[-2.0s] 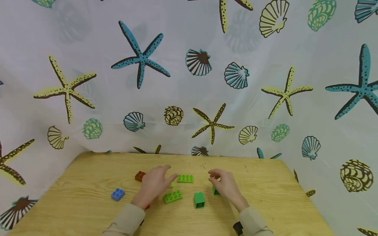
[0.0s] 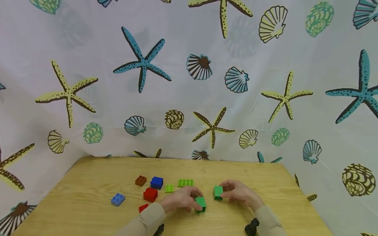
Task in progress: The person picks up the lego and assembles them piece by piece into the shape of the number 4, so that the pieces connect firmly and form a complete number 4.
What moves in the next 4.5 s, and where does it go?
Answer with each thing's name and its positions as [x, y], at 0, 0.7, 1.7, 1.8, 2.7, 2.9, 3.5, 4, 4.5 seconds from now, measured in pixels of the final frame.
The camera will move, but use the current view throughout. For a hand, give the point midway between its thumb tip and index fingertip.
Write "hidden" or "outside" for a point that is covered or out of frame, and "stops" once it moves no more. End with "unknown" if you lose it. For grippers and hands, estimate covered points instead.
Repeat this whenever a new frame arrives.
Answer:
dark green square brick: [201, 204] [199, 202] [196, 190] [196, 190] [203, 185] [204, 187] [205, 189] stops
dark green square brick: [218, 193] [218, 192] [210, 196] [209, 196] [207, 198] [206, 200] stops
left hand: [191, 193] [190, 194] [188, 182] [188, 181] [193, 177] [195, 181] [196, 183] [197, 186] [196, 187]
right hand: [207, 182] [206, 182] [198, 187] [198, 188] [196, 189] [195, 190] [195, 190] [194, 190] [197, 180]

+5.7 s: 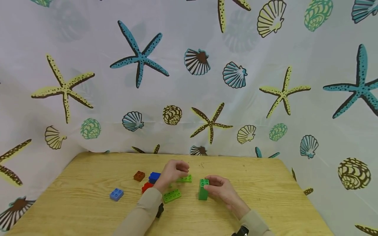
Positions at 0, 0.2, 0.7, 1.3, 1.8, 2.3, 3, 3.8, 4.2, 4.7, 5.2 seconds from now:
long lime green plate: [185, 178] [185, 178] [186, 177] [186, 178] [185, 176] [186, 172] [191, 173] [198, 177] [198, 180] stops
left hand: [179, 165] [178, 167] [178, 171] [176, 173] [176, 171] [178, 166] [184, 167] [191, 170] [192, 173] stops

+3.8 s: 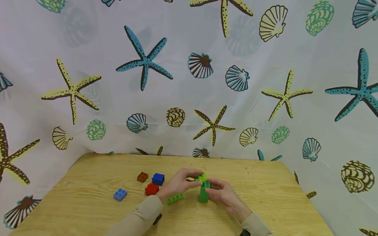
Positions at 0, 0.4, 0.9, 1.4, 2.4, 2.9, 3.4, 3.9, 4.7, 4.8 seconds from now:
left hand: [193, 171] [194, 174] [195, 176] [195, 177] [196, 177] [194, 176] [180, 171] [172, 181] [170, 188] [170, 186]

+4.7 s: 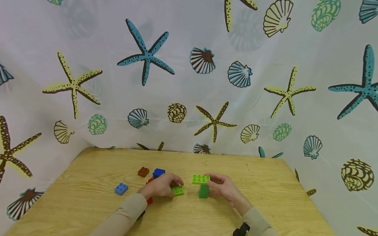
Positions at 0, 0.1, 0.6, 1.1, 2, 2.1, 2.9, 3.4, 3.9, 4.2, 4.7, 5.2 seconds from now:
long lime green plate: [177, 191] [177, 190] [182, 177] [190, 176] stops
left hand: [171, 184] [170, 182] [176, 169] [184, 170] [189, 170] [190, 170] [190, 168] [186, 166] [179, 165] [174, 166] [162, 169] [152, 178]

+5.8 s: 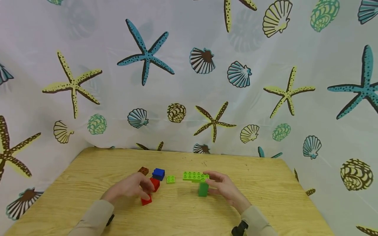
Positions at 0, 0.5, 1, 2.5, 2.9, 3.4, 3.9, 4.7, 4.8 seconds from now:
small flat red brick: [146, 201] [147, 200] [146, 196] [175, 176] [180, 179] [187, 182] stops
left hand: [147, 186] [145, 193] [144, 190] [170, 169] [176, 170] [182, 171] [182, 167] stops

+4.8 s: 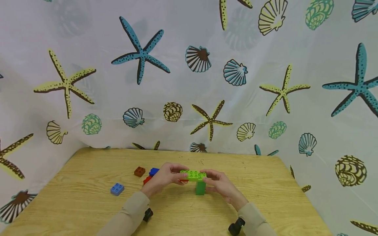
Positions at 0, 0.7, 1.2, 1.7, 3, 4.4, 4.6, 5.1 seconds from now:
small square lime plate: [168, 179] [168, 179] [168, 179] [169, 177] [185, 164] [202, 175] stops
left hand: [179, 166] [166, 168] [165, 171] [164, 172] [179, 157] [193, 170] stops

